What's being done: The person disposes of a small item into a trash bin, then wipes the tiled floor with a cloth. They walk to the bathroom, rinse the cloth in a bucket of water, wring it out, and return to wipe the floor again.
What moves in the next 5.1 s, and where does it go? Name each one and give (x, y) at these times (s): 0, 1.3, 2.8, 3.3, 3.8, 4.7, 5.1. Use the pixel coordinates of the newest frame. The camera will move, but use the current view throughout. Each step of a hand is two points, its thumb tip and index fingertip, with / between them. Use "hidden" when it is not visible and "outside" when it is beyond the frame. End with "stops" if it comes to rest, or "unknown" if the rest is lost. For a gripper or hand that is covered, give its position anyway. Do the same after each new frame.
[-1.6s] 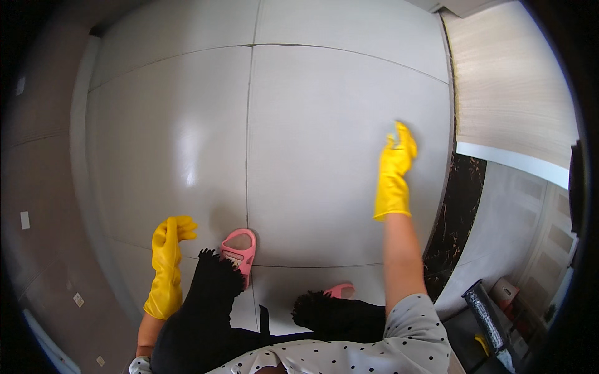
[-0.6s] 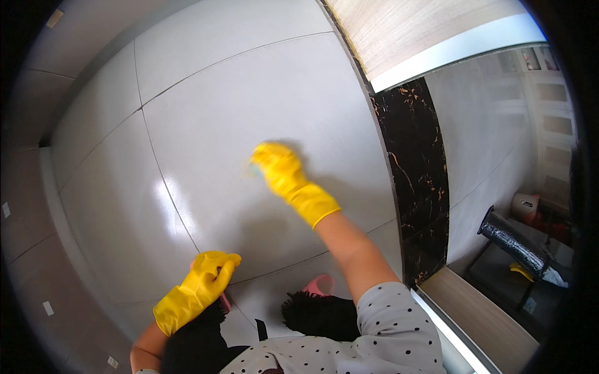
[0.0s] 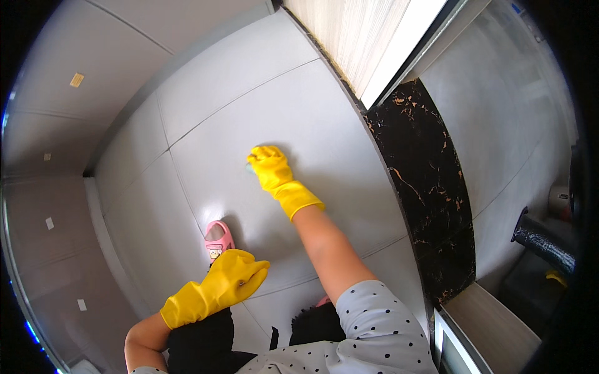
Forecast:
grey-green cleaning cloth: (250, 166) (372, 199) (409, 240) (407, 238) (410, 237) (421, 248) (425, 251)
left hand: (260, 274)/(265, 267) (361, 174)/(370, 165) (356, 226)/(360, 228) (370, 206)/(376, 199) (340, 182)/(347, 175) (376, 262)/(394, 253) (350, 235)/(366, 225)
right hand: (251, 164)/(250, 157) (388, 191)/(379, 182) (425, 235)/(420, 222) (424, 232)/(417, 218) (428, 232)/(422, 217) (439, 243)/(435, 227) (443, 246)/(439, 231)

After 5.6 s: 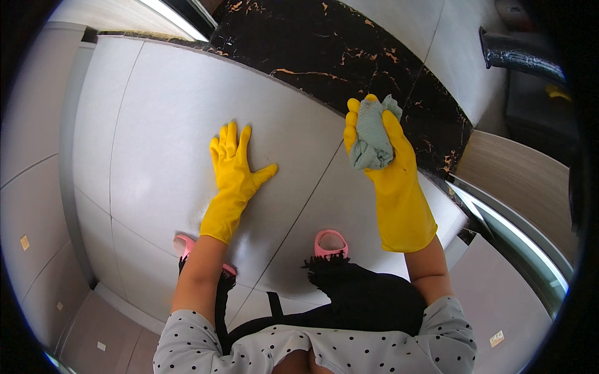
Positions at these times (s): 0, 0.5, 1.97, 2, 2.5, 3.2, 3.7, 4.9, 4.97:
grey-green cleaning cloth: (373, 134) (371, 134) (215, 111) (210, 122) (238, 124) (235, 117) (255, 132) (147, 243) (161, 237)
left hand: (271, 165)/(248, 128) (250, 120)/(238, 120) (150, 173)/(157, 158) (147, 174)/(154, 160) (130, 178)/(140, 163) (121, 182)/(126, 165) (118, 181)/(124, 164) (95, 323)/(92, 307) (99, 339)/(95, 322)
right hand: (391, 115)/(375, 98) (389, 114)/(373, 99) (225, 113)/(209, 99) (220, 121)/(203, 108) (237, 123)/(230, 110) (237, 126)/(228, 103) (258, 135)/(249, 118) (121, 188)/(117, 205) (131, 185)/(132, 198)

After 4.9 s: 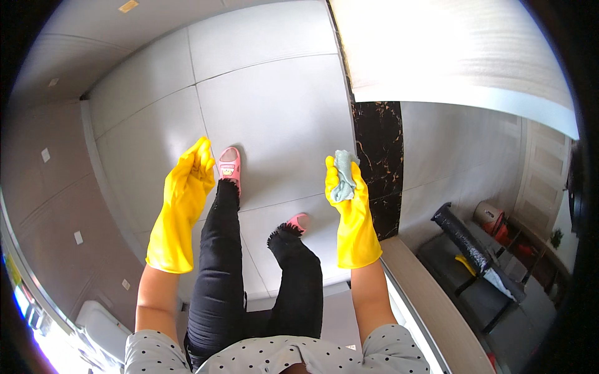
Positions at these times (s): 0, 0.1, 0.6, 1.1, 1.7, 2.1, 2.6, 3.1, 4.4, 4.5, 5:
grey-green cleaning cloth: (343, 176) (347, 178) (300, 171) (293, 130) (355, 208) (431, 309) outside (434, 351) (520, 250) (535, 227) (548, 179)
left hand: (188, 154)/(201, 142) (180, 166)/(192, 153) (265, 206)/(282, 201) (252, 178)/(267, 177) (219, 226)/(235, 213) (93, 284)/(107, 254) (444, 162)/(424, 171) (555, 190)/(541, 184) (516, 60)/(514, 63) (520, 65)/(517, 67) (513, 56)/(511, 58)
right hand: (357, 164)/(339, 156) (359, 165)/(341, 158) (300, 163)/(297, 165) (302, 132)/(299, 127) (364, 190)/(342, 197) (440, 301)/(442, 295) outside (441, 349)/(438, 342) (521, 253)/(520, 247) (537, 226)/(535, 221) (550, 180)/(548, 175)

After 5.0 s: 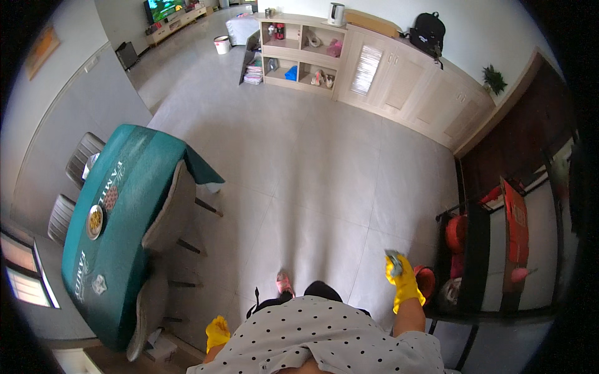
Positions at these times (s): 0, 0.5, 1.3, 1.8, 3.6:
grey-green cleaning cloth: (394, 263) (388, 200) (323, 101) (242, 57) (201, 38)
left hand: (215, 316)/(219, 315) (208, 227)/(212, 227) (194, 156)/(197, 156) (184, 134)/(187, 133) (134, 77)/(135, 78)
right hand: (399, 254)/(390, 256) (396, 192)/(389, 190) (322, 97)/(318, 97) (237, 60)/(237, 59) (200, 36)/(200, 38)

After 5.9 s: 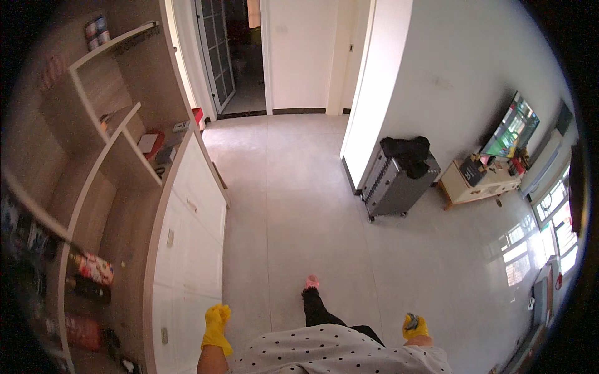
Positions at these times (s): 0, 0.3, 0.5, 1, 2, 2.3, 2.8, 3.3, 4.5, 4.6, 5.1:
grey-green cleaning cloth: (411, 322) (383, 240) (325, 177) (342, 160) (281, 89) (287, 85) (254, 62) (289, 41) (260, 65) (261, 65) (280, 56)
left hand: (219, 307)/(224, 307) (226, 275)/(231, 276) (232, 275)/(237, 277) (228, 181)/(229, 184) (214, 134)/(215, 134) (210, 109)/(211, 110) (213, 103)/(214, 104) (218, 82)/(219, 84) (230, 72)/(231, 74) (234, 69)/(235, 71) (240, 62)/(240, 63)
right hand: (405, 322)/(408, 321) (389, 232)/(383, 232) (331, 168)/(325, 170) (335, 157)/(338, 161) (279, 87)/(279, 89) (284, 85)/(288, 86) (255, 60)/(252, 64) (287, 42)/(289, 42) (270, 65)/(272, 66) (266, 66)/(268, 67) (278, 56)/(279, 57)

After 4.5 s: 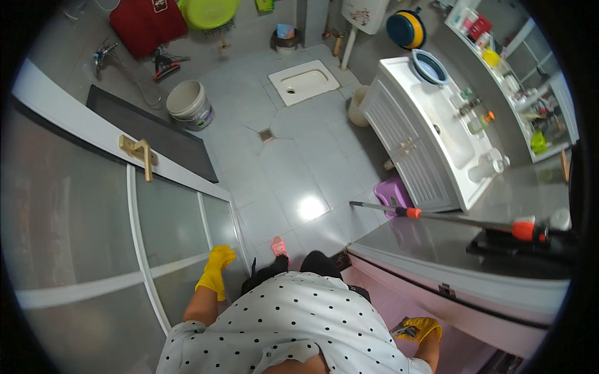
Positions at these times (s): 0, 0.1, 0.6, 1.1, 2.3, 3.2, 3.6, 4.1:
grey-green cleaning cloth: (404, 330) (396, 313) (379, 166) (356, 115) (202, 56) (195, 123) (190, 114) (183, 103)
left hand: (224, 246)/(229, 245) (223, 227)/(227, 225) (216, 181)/(216, 180) (197, 151)/(201, 150) (178, 92)/(181, 92) (189, 99)/(188, 101) (184, 109)/(187, 115) (184, 121)/(187, 121)
right hand: (411, 295)/(413, 291) (394, 285)/(396, 282) (375, 170)/(374, 166) (359, 107)/(356, 113) (194, 59)/(196, 63) (193, 123)/(188, 127) (199, 121)/(198, 124) (182, 104)/(182, 105)

